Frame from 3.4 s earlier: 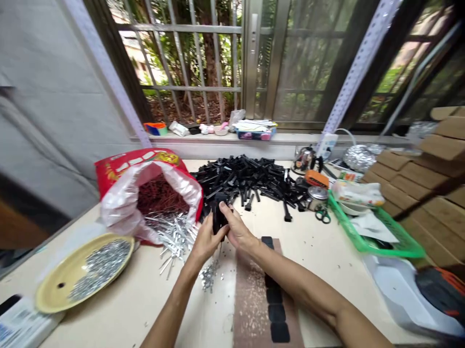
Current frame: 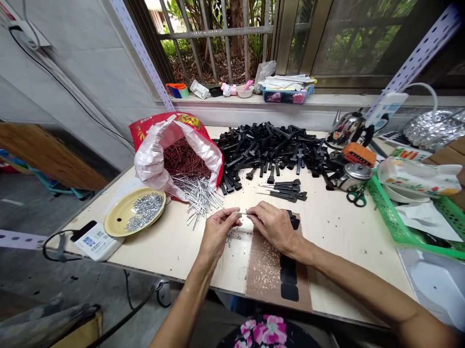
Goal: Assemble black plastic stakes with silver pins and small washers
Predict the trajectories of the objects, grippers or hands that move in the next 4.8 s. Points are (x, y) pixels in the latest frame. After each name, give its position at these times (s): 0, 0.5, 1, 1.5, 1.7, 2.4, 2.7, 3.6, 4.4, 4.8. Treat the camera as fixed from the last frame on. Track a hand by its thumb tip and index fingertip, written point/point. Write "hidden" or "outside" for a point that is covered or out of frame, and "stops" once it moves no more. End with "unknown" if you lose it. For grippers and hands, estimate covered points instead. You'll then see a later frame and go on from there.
black plastic stake with pin: (292, 221) (294, 217) (298, 227) (334, 212) (334, 243) (337, 237) (339, 238) (371, 242) stops
black plastic stake with pin: hidden hidden hidden hidden hidden hidden hidden hidden (279, 193) (269, 218)
left hand: (240, 214)/(238, 211) (246, 215)/(245, 213) (252, 218)/(251, 216) (270, 240)/(272, 226) (270, 244)/(273, 230) (269, 244)/(273, 231) (269, 244)/(272, 231) (259, 240)/(265, 226) (236, 222)/(238, 227) (240, 216)/(239, 215)
right hand: (251, 216)/(249, 215) (256, 216)/(254, 217) (260, 220)/(257, 222) (298, 217)/(297, 219) (299, 246)/(297, 250) (299, 244)/(296, 251) (298, 242)/(298, 247) (305, 213)/(304, 213) (266, 194)/(260, 190) (253, 219)/(243, 215)

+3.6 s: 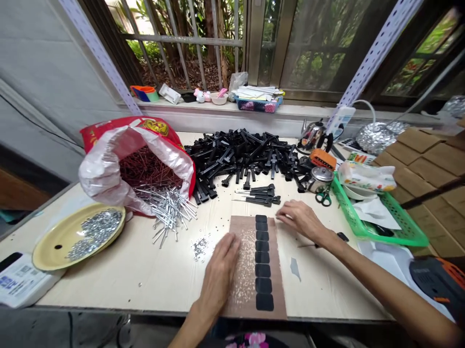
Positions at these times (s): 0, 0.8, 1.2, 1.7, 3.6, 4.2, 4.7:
black plastic stake with pin: hidden (253, 201) (242, 228) (266, 229) (304, 221) (301, 239) (313, 228)
left hand: (233, 252)/(239, 237) (210, 234)/(212, 240) (211, 228)/(211, 228) (212, 232)/(208, 230) (238, 233)/(240, 225) unknown
right hand: (278, 218)/(278, 219) (239, 202)/(233, 199) (225, 231)/(215, 227) (226, 231)/(219, 229) (273, 241)/(272, 247) (270, 244)/(271, 249) (288, 228)/(290, 227)

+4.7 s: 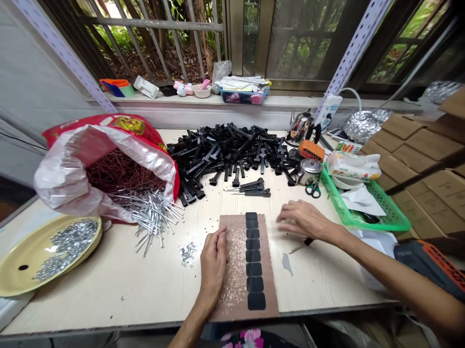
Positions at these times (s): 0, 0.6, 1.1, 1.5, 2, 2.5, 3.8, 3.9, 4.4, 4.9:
black plastic stake with pin: hidden (252, 195) (254, 225) (265, 226) (272, 235) (294, 231) (295, 236) (286, 250) hidden hidden
left hand: (224, 237)/(226, 227) (196, 242)/(199, 242) (202, 231)/(205, 232) (212, 232)/(213, 230) (215, 235)/(217, 233) (228, 237)/(232, 229) (225, 235)/(226, 226) (224, 235)/(225, 226) (190, 238)/(192, 231) (199, 246)/(203, 247)
right hand: (277, 226)/(279, 225) (244, 195)/(242, 196) (222, 229)/(214, 225) (226, 230)/(222, 229) (230, 233)/(231, 233) (257, 227)/(255, 228) (264, 256)/(263, 258) (274, 255)/(275, 257) (241, 189)/(243, 189) (239, 190)/(239, 192)

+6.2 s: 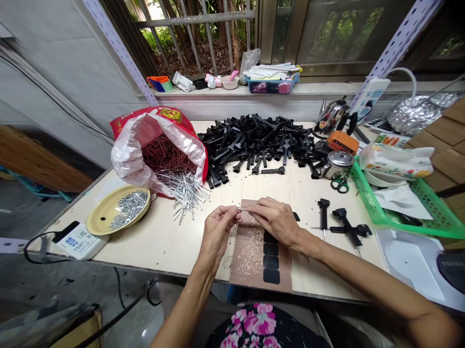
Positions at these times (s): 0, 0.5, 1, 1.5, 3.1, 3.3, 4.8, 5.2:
black plastic stake with pin: (291, 216) (291, 218) (295, 221) (291, 226) (304, 234) (333, 221) stops
black plastic stake with pin: (272, 170) (272, 170) (272, 170) (272, 170) (272, 170) (272, 170) (280, 221) (289, 220)
left hand: (237, 210)/(236, 210) (241, 210)/(240, 210) (247, 214)/(244, 211) (249, 215)/(247, 214) (246, 216)/(244, 207) (247, 217)/(244, 209) (231, 217)/(230, 218) (238, 218)/(237, 216)
right hand: (254, 214)/(246, 212) (256, 214)/(249, 211) (258, 215)/(255, 213) (256, 215)/(255, 221) (289, 235)/(290, 237) (299, 215)/(301, 215) (245, 220)/(236, 217) (248, 220)/(248, 220)

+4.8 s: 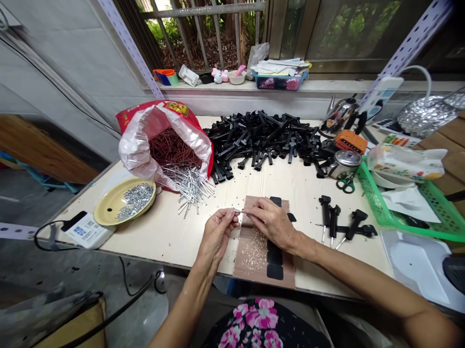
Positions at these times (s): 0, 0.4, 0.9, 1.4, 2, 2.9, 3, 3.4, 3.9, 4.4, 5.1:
black plastic stake with pin: (287, 217) (295, 217) (291, 223) (296, 222) (303, 218) (307, 218) (306, 218) (306, 218) (302, 221) (303, 221) (316, 223)
left hand: (237, 212)/(235, 213) (244, 213)/(242, 212) (249, 211)/(247, 213) (252, 211)/(250, 210) (254, 210)/(252, 207) (257, 209)/(256, 207) (257, 208)/(255, 207) (257, 209)/(256, 211) (259, 211)/(258, 214) (262, 211)/(261, 215) (256, 209)/(257, 206)
right hand: (251, 215)/(242, 212) (253, 216)/(253, 216) (257, 216)/(257, 220) (261, 214)/(259, 216) (265, 212)/(262, 215) (266, 212)/(265, 212) (267, 211)/(266, 213) (268, 212)/(266, 213) (268, 214)/(266, 216) (271, 215)/(266, 214) (286, 226)/(284, 232)

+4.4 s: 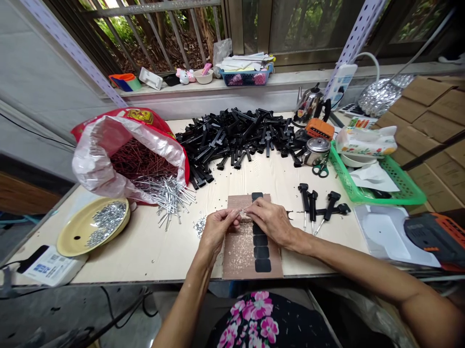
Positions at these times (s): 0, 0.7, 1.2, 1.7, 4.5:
black plastic stake with pin: (281, 213) (295, 212) (295, 221) (341, 215) hidden
left hand: (241, 211)/(242, 215) (235, 209)/(238, 206) stops
right hand: (251, 213)/(247, 212) (268, 221)/(267, 226) (264, 227)/(267, 233) (327, 215)/(303, 206) unknown

